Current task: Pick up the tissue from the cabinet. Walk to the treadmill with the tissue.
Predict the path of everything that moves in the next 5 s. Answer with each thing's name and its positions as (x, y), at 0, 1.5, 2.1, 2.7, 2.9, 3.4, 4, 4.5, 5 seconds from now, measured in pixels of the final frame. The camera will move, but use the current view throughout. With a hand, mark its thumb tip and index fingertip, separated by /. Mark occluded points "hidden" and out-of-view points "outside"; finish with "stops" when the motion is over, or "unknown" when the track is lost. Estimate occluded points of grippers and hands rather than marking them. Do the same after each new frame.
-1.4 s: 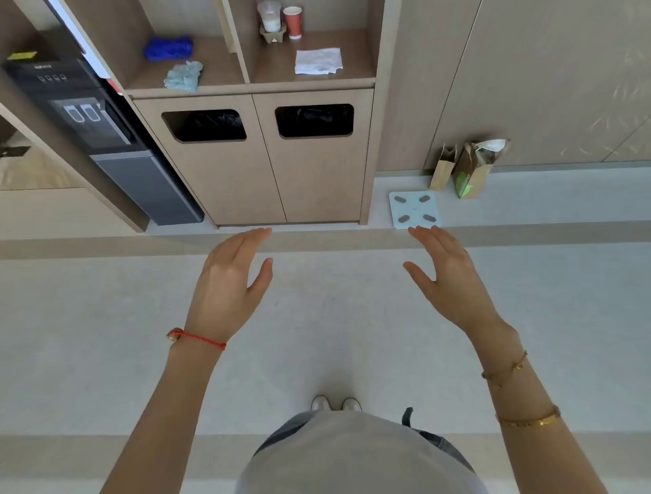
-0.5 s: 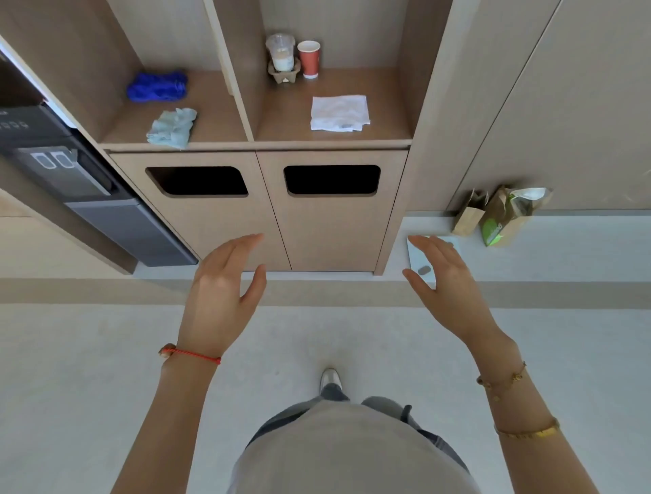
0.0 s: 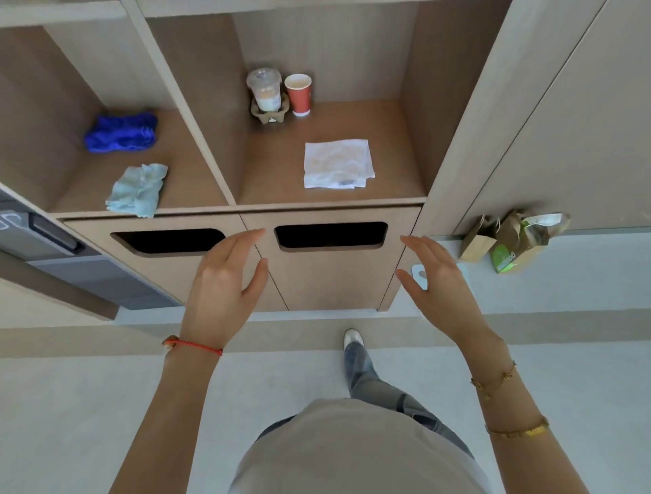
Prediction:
white folded tissue cloth: (338, 164) (328, 164) (360, 173) (475, 266) (545, 365) outside outside hidden hidden
left hand: (260, 263)/(259, 234) (290, 190)/(291, 181) (304, 181)/(308, 172) (394, 217)/(404, 212) (456, 275)/(468, 270) outside outside unknown
right hand: (400, 271)/(404, 240) (335, 172)/(341, 152) (372, 183)/(380, 170) (480, 287)/(500, 278) (548, 396)/(576, 392) outside outside unknown

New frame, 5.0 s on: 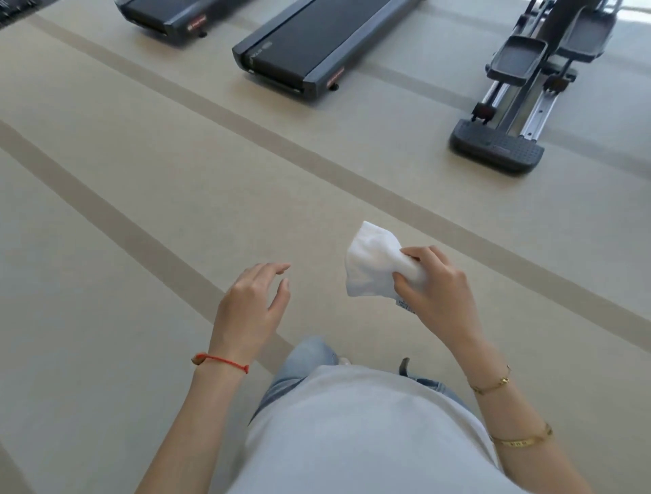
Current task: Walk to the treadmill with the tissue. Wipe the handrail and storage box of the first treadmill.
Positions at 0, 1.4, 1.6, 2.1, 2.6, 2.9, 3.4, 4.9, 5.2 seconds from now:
white folded tissue cloth: (379, 264) outside outside outside outside outside outside outside outside
left hand: (281, 283)/(284, 271) outside outside outside outside outside outside outside outside
right hand: (399, 276)/(402, 257) outside outside outside outside outside outside outside outside

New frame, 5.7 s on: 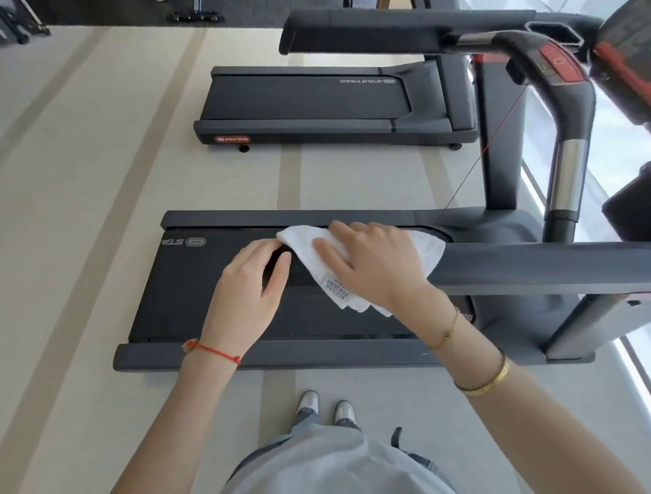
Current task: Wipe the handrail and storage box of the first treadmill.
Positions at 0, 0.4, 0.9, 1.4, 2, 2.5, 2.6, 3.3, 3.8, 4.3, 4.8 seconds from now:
white folded tissue cloth: (356, 265) (353, 263) (327, 264) (339, 264) (342, 264) (404, 266) (421, 265) (419, 264) (387, 260) (350, 259) (367, 259)
left hand: (282, 254)/(288, 245) (279, 263)/(284, 245) (273, 269)/(278, 258) (272, 271)/(277, 247) (275, 269)/(282, 248) (316, 256)/(320, 240) (322, 254)/(326, 241) (323, 253)/(313, 237) (308, 256)/(300, 235) (300, 262)/(290, 238) (300, 264)/(295, 240)
right hand: (326, 240)/(352, 251) (322, 236)/(347, 247) (302, 239)/(325, 249) (317, 237)/(336, 254) (323, 241)/(341, 248) (389, 239)/(398, 246) (403, 243)/(409, 244) (400, 266)/(396, 238) (364, 243)/(366, 243) (326, 233)/(348, 250) (347, 245)/(361, 249)

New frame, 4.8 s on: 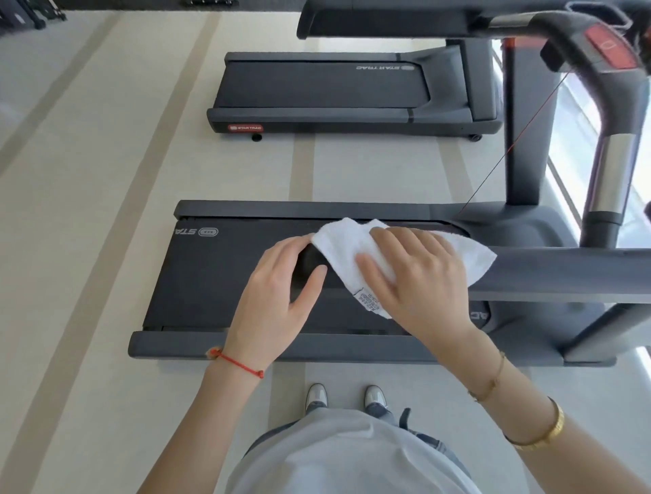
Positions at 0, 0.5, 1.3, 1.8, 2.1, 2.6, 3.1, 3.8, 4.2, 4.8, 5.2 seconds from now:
white folded tissue cloth: (392, 262) (389, 264) (456, 271) (416, 263) (369, 259) (394, 260) (520, 268) (594, 271) (612, 273) (613, 269) (608, 270)
left hand: (320, 265)/(315, 239) (315, 270)/(315, 242) (317, 266)/(312, 239) (323, 266)/(312, 234) (326, 266)/(316, 238) (325, 264)/(327, 244) (389, 256)/(397, 246) (521, 256)/(513, 258) (521, 253)/(516, 252) (517, 250)/(509, 254) (518, 255)/(507, 253)
right hand: (370, 247)/(385, 250) (357, 264)/(376, 241) (424, 243)/(442, 250) (388, 232)/(410, 251) (336, 230)/(361, 251) (367, 251)/(379, 245) (503, 248)/(505, 244) (576, 262)/(573, 246) (599, 263)/(577, 247) (605, 253)/(569, 251) (598, 257)/(571, 251)

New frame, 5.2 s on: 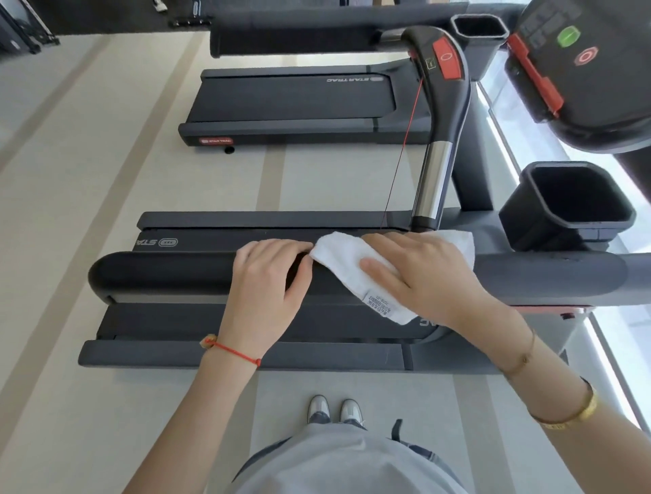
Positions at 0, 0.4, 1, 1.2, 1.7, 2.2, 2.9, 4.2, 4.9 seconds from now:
white folded tissue cloth: (391, 270) (369, 269) (430, 270) (387, 270) (397, 274) (443, 275) (550, 275) (549, 273) (546, 272)
left hand: (304, 257)/(307, 255) (293, 263)/(301, 255) (294, 257)/(301, 253) (296, 259)/(303, 257) (293, 257)/(302, 253) (355, 261)/(363, 256) (457, 254)/(449, 259) (457, 253)/(451, 254) (440, 260)/(434, 250)
right hand: (368, 257)/(371, 252) (342, 270)/(354, 246) (399, 269)/(416, 245) (353, 269)/(371, 247) (358, 265)/(382, 243) (413, 258)/(424, 246) (522, 249)/(518, 254) (519, 263)/(510, 248) (501, 277)/(507, 244)

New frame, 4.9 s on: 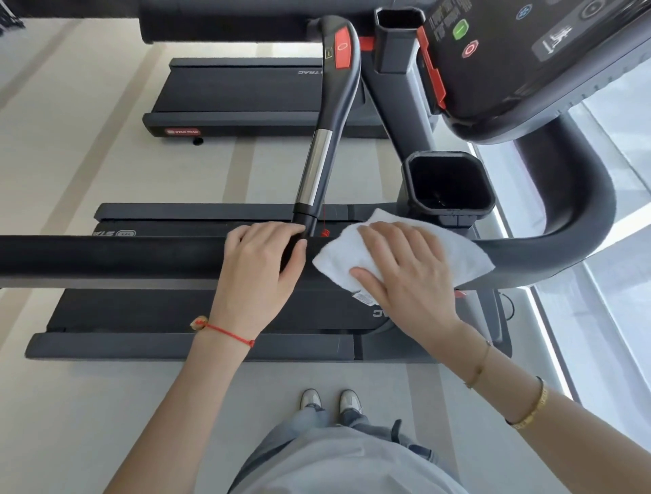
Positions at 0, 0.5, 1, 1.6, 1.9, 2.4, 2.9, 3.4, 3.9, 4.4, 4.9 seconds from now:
white folded tissue cloth: (399, 255) (305, 253) (191, 253) (180, 253) (214, 255) (338, 255) (455, 258) (540, 194) (492, 205) (457, 182) (466, 184)
left hand: (298, 243)/(299, 233) (213, 242)/(219, 235) (100, 240)/(115, 235) (100, 241)/(116, 237) (119, 240)/(137, 235) (249, 240)/(261, 235) (369, 229)/(371, 220) (403, 191)/(398, 182) (415, 178)/(402, 158) stops
right hand: (355, 260)/(371, 229) (261, 255)/(282, 226) (153, 223)/(187, 240) (143, 224)/(180, 240) (180, 239)/(206, 230) (303, 247)/(321, 229) (426, 254)/(434, 233) (544, 153)/(534, 178) (476, 179)/(475, 174) (444, 164)/(430, 146) (459, 169)/(451, 146)

